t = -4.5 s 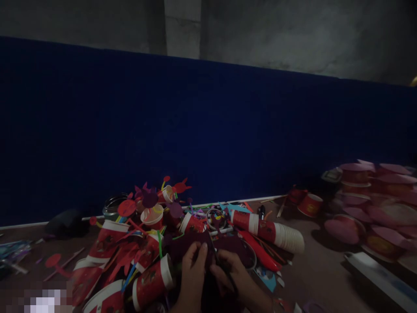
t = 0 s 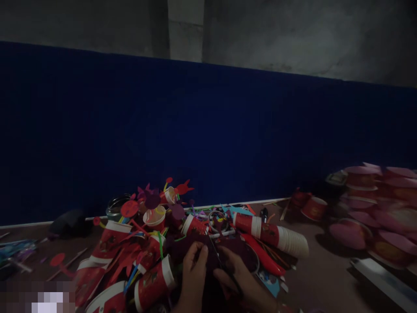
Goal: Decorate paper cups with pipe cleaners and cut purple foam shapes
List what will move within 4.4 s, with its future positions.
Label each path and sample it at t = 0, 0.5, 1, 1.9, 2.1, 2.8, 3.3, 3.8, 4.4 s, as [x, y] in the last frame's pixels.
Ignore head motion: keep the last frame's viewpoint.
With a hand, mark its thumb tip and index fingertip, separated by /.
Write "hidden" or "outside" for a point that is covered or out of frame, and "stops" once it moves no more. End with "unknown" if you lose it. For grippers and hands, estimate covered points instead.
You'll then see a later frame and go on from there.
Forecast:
black-handled scissors: [220, 260] [220, 260] [220, 261] [219, 260] [219, 261] [220, 261] [220, 262] [222, 258] [232, 253]
dark purple foam piece: hidden [194, 246] [194, 247] [193, 245] [194, 246] [193, 246] [194, 245] [195, 246] [196, 258]
right hand: [213, 270]/[211, 250] [215, 272]/[212, 250] [214, 271]/[213, 251] [214, 273]/[215, 252] [214, 273]/[214, 252] [213, 272]/[213, 252] [213, 272]/[212, 255] [218, 267]/[217, 252] [221, 252]/[221, 248]

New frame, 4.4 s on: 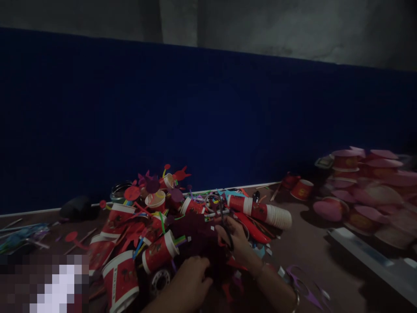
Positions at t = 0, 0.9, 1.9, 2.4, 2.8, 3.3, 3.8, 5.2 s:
black-handled scissors: [225, 226] [209, 219] [215, 233] [204, 241] [206, 239] [208, 237] [208, 236] [211, 234]
dark purple foam piece: [194, 231] [188, 225] [182, 222] [180, 220] [182, 223] [186, 223] [187, 225] [188, 226]
left hand: [204, 279]/[211, 275] [191, 243]/[202, 241] [186, 229]/[184, 230] [187, 227]/[184, 245] [191, 227]/[187, 246] [191, 229]/[189, 229] [190, 229]/[188, 223] [195, 231]/[193, 227]
right hand: [215, 226]/[216, 223] [206, 225]/[203, 214] [208, 233]/[208, 225] [194, 247]/[195, 248] [196, 244]/[198, 247] [196, 241]/[200, 246] [197, 239]/[202, 245] [197, 235]/[202, 242]

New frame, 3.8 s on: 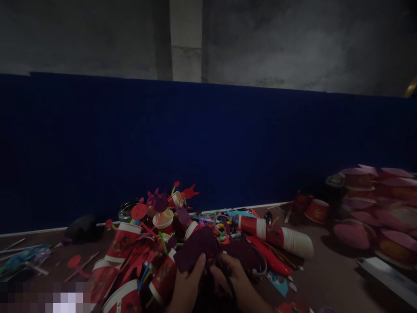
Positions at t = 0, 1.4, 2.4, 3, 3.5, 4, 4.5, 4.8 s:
black-handled scissors: [221, 263] [224, 261] [224, 260] [225, 260] [225, 261] [225, 259] [226, 251] [225, 256]
left hand: [201, 254]/[197, 247] [206, 257]/[203, 253] [203, 254]/[202, 277] [197, 259]/[194, 262] [198, 255]/[195, 260] [201, 256]/[195, 262] [200, 264]/[196, 259] [198, 261]/[194, 259]
right hand: [209, 267]/[214, 275] [209, 262]/[214, 271] [210, 261]/[216, 268] [212, 264]/[218, 269] [212, 267]/[219, 269] [214, 267]/[220, 270] [222, 259]/[224, 262] [221, 265]/[223, 270]

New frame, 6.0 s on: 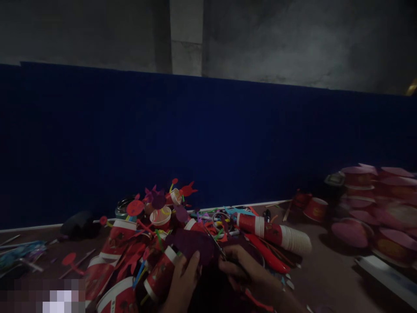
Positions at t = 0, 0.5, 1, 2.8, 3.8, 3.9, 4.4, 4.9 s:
dark purple foam piece: [194, 245] [195, 245] [195, 246] [198, 250] [199, 240] [199, 239] [201, 240] [203, 241]
left hand: [197, 253]/[191, 255] [196, 255]/[192, 254] [198, 252]/[193, 254] [204, 252]/[200, 260] [206, 254]/[207, 264] [204, 252]/[205, 266] [203, 252]/[203, 259] [199, 251]/[199, 253]
right hand: [219, 264]/[220, 266] [220, 262]/[222, 267] [220, 265]/[223, 271] [222, 276]/[226, 278] [221, 263]/[223, 270] stops

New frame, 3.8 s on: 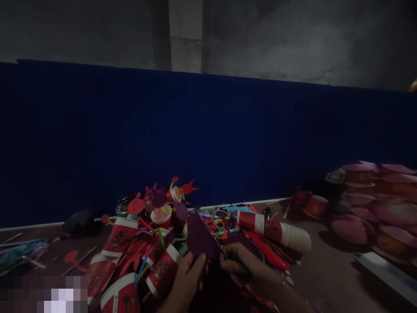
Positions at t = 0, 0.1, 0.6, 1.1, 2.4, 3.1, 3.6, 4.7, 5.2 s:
dark purple foam piece: [199, 237] [199, 237] [202, 237] [204, 239] [209, 252] [201, 246] stops
left hand: [206, 251]/[207, 261] [205, 250]/[206, 262] [203, 249]/[204, 256] [199, 249]/[200, 250] [203, 252]/[202, 250] [203, 250]/[203, 261] [203, 249]/[200, 268] [202, 248]/[200, 264] [201, 248]/[199, 263]
right hand: [222, 260]/[224, 266] [222, 260]/[224, 266] [223, 261]/[225, 265] [223, 262]/[226, 266] [221, 274]/[226, 272] [210, 267]/[207, 258] [209, 271]/[211, 268] [207, 265]/[216, 270] [209, 268]/[215, 269]

